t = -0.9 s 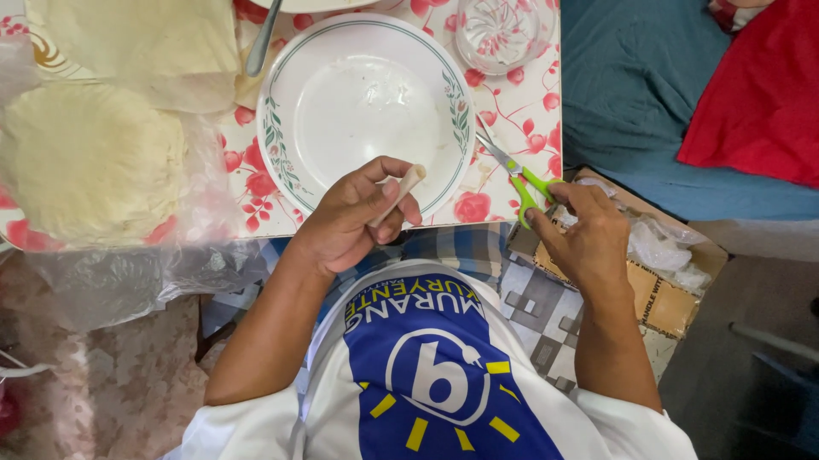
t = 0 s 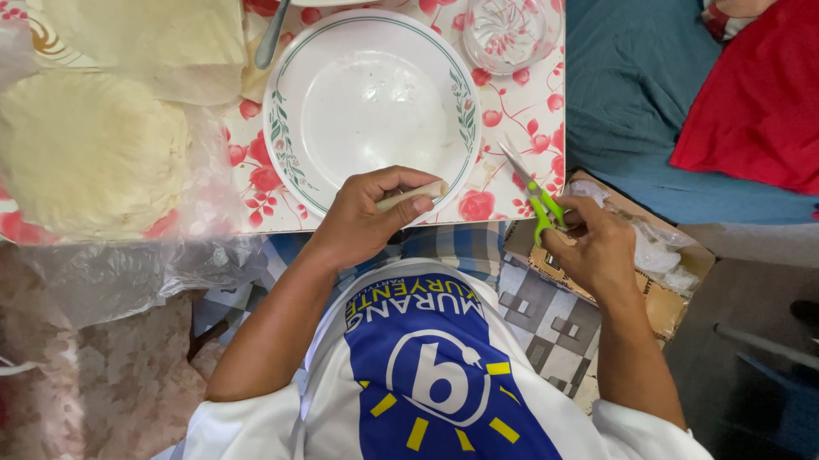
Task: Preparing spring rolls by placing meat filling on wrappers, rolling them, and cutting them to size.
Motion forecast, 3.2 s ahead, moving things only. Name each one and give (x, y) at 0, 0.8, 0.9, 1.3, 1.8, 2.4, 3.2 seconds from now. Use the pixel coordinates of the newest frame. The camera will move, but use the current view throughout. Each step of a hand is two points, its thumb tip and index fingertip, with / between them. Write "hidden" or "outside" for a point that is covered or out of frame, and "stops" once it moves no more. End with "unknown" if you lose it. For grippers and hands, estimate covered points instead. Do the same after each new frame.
green-handled scissors: (535, 193) (467, 250) (466, 250) (458, 245) (457, 243) (456, 244) (460, 251)
left hand: (430, 200)/(440, 182) (437, 202)/(445, 191) (436, 204)/(445, 189) (431, 202)/(440, 190) (432, 201)/(440, 189) (432, 205)/(443, 196) (436, 204)/(447, 204)
right hand: (545, 233)/(558, 205) (478, 306)/(455, 261) (472, 303)/(453, 259) (461, 296)/(449, 253) (453, 293)/(448, 253) (452, 294)/(446, 256) (458, 301)/(448, 266)

